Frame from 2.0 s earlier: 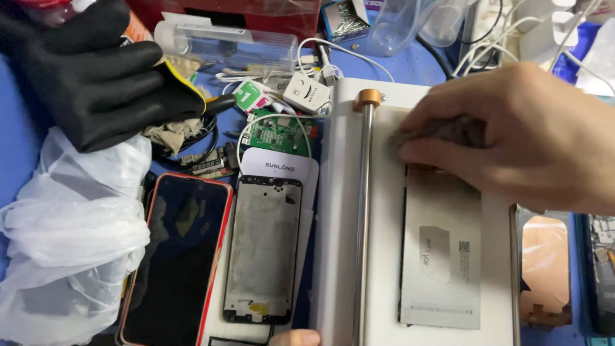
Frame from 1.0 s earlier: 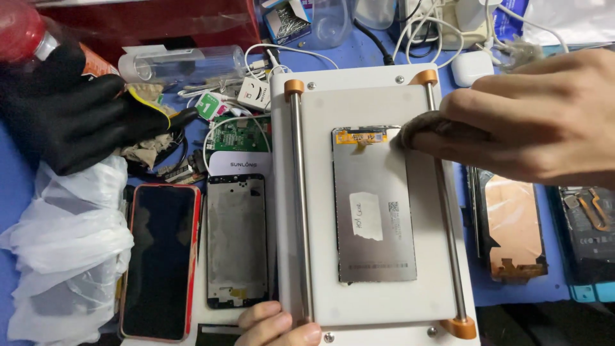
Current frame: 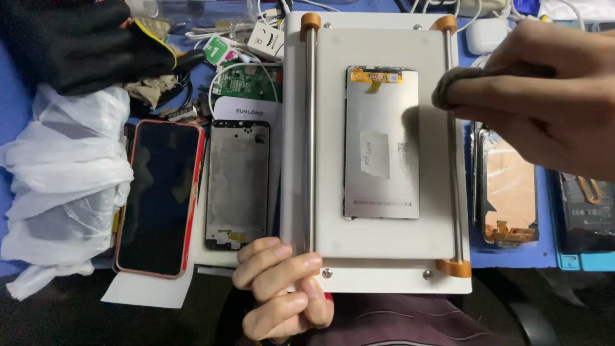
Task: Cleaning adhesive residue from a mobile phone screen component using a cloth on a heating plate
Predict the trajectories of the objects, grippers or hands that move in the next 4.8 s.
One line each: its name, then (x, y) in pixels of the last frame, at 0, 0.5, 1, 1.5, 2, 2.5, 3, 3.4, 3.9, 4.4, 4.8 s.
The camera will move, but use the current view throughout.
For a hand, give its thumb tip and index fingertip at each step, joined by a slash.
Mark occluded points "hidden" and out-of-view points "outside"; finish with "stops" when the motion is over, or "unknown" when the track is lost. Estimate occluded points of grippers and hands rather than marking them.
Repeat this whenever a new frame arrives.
grey cleaning cloth: (455, 82) (435, 210) (433, 138) (414, 132) (420, 154) (396, 82) (361, 90) (358, 141) (340, 123) (351, 192) (339, 200)
left hand: (300, 281)/(293, 301) (298, 283)/(291, 303) (298, 282)/(291, 302) (298, 280)/(291, 300) (299, 277)/(292, 299) (290, 279)/(293, 304) (280, 285)/(298, 299) (283, 311)/(287, 300) (281, 287)/(291, 302) (286, 317)/(289, 297) (289, 278)/(291, 301)
right hand: (469, 111)/(452, 93) (455, 224)/(431, 225) (453, 145)/(431, 145) (440, 143)/(416, 144) (440, 176)/(417, 160) (421, 104)/(386, 98) (380, 95)/(355, 102) (348, 152)/(346, 151) (348, 143)/(336, 145) (370, 175)/(353, 200) (350, 189)/(351, 203)

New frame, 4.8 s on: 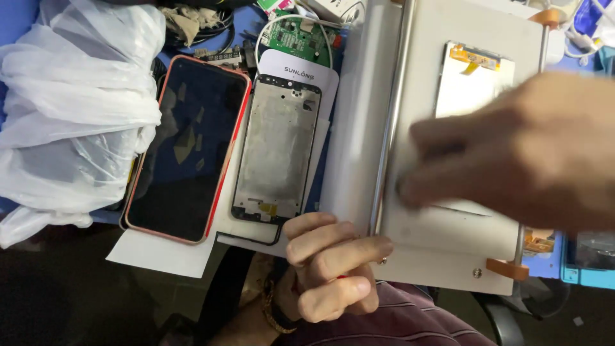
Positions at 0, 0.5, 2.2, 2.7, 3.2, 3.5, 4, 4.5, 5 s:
grey cleaning cloth: (407, 186) (500, 211) hidden (511, 245) (555, 202) (583, 276) outside (507, 324) hidden
left hand: (345, 262)/(353, 289) (337, 271)/(347, 294) (365, 270)/(346, 289) (353, 269)/(342, 287) (358, 276)/(343, 291) (357, 275)/(342, 291) (360, 273)/(344, 287) stops
right hand: (425, 177)/(419, 192) (477, 182)/(532, 190) unknown

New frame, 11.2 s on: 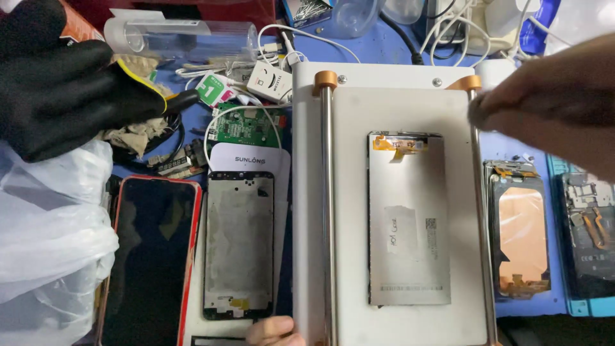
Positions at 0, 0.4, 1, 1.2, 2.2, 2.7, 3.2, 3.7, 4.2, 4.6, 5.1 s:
grey cleaning cloth: (479, 111) (446, 123) (451, 144) outside outside outside (487, 202) (500, 169) (408, 250) (419, 300) outside
right hand: (483, 121)/(484, 126) (487, 147)/(443, 129) (493, 188)/(439, 137) (557, 302)/(483, 278) outside outside (513, 263)/(550, 273) (532, 244)/(475, 193) (457, 322)/(406, 271) outside/(419, 327) (446, 308)/(395, 267)

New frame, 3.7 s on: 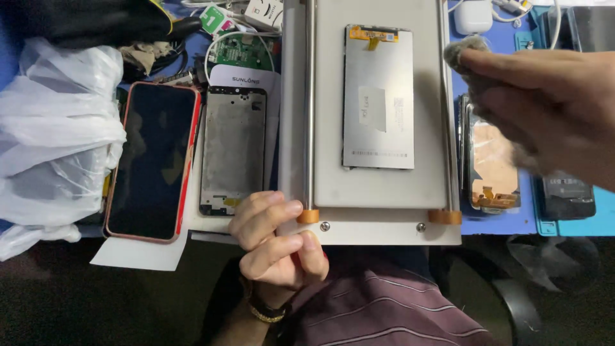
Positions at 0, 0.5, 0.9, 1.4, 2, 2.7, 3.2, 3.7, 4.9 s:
grey cleaning cloth: (465, 52) (388, 150) (394, 176) (510, 210) (358, 116) (382, 110) (402, 105) (373, 109) (337, 144)
left hand: (297, 236)/(288, 243) (301, 233)/(293, 242) (296, 234)/(295, 244) (295, 241)/(294, 247) (293, 233)/(291, 246) (290, 239)/(292, 242) (294, 232)/(315, 234) (278, 247)/(302, 240) (295, 255)/(295, 242)
right hand: (494, 121)/(445, 83) (431, 212)/(386, 168) (437, 237)/(394, 202) (418, 181)/(372, 142) (383, 144)/(361, 137) unknown

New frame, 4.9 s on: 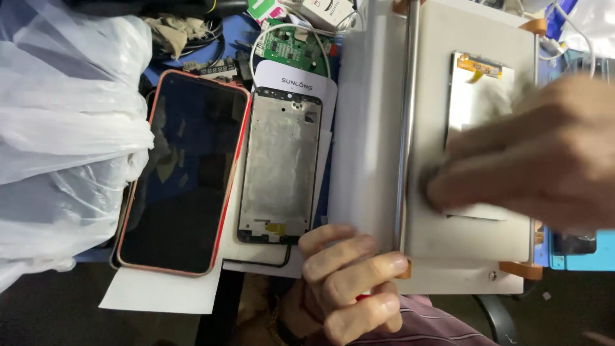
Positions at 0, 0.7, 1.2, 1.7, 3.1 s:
grey cleaning cloth: (430, 186) (444, 99) (429, 151) (440, 112) (443, 78)
left hand: (394, 322)/(383, 300) (397, 310)/(382, 299) (386, 279)/(388, 302) (376, 275)/(390, 299) (381, 275)/(390, 300)
right hand: (464, 196)/(433, 203) (466, 115)/(440, 110) (464, 145)/(461, 170) (485, 102)/(441, 111) (455, 82)/(446, 97)

